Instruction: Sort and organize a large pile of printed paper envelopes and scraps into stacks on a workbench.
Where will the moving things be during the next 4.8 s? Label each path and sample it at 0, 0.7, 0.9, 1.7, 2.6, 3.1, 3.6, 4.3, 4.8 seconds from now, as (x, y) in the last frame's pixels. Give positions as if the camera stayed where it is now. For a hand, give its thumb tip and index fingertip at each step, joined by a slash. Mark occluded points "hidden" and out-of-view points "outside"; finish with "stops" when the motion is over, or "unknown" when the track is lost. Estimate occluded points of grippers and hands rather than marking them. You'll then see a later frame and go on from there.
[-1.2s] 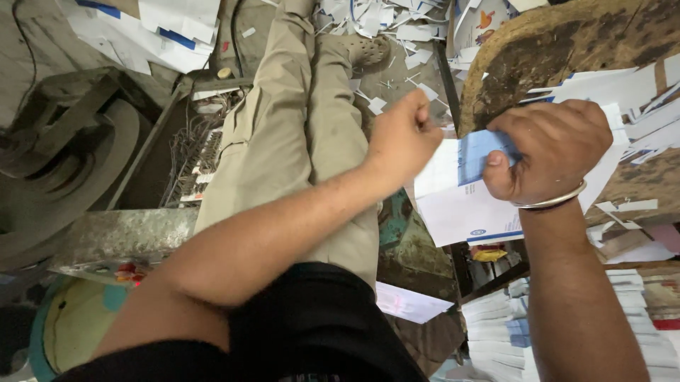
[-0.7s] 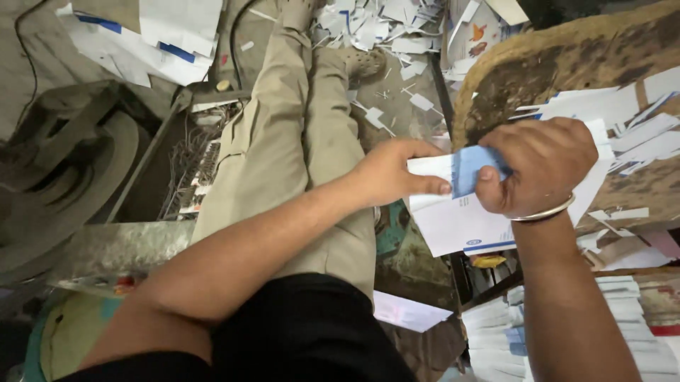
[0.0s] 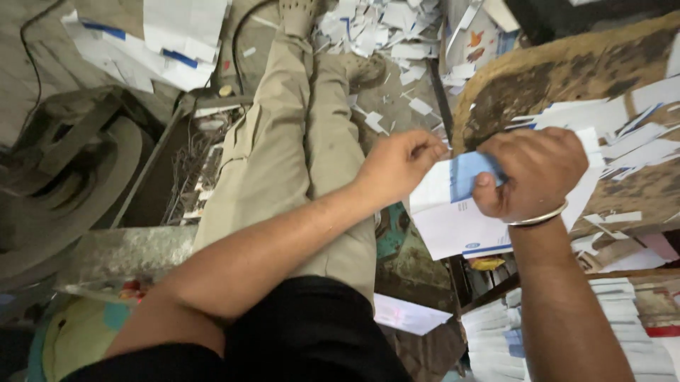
stack of white and blue envelopes: (494, 197) (513, 199) (548, 187) (568, 359) outside (548, 301) (631, 315) hidden hidden
bunch of white paper scraps: (632, 133) (632, 133) (632, 133) (632, 133) (632, 133) (632, 133) (632, 133) outside outside
left hand: (446, 155)/(444, 154) (470, 192)/(469, 148) (491, 141)/(501, 132) (600, 381)/(592, 365) outside outside outside outside outside
right hand: (476, 160)/(486, 153) (499, 157)/(511, 142) (612, 150)/(667, 138) (542, 370)/(585, 349) outside (517, 337)/(527, 314) (622, 178)/(648, 231) outside (673, 34)/outside

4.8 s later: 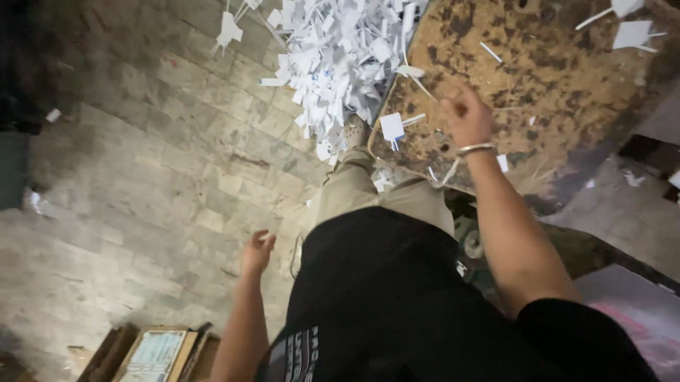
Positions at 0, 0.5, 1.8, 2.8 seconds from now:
left hand: (275, 236)/(267, 230) (260, 216)/(256, 210) (219, 177)/(212, 172) (354, 90)/(340, 53)
right hand: (443, 104)/(457, 86) (468, 196)/(482, 185) (398, 215)/(407, 210) (431, 183)/(450, 193)

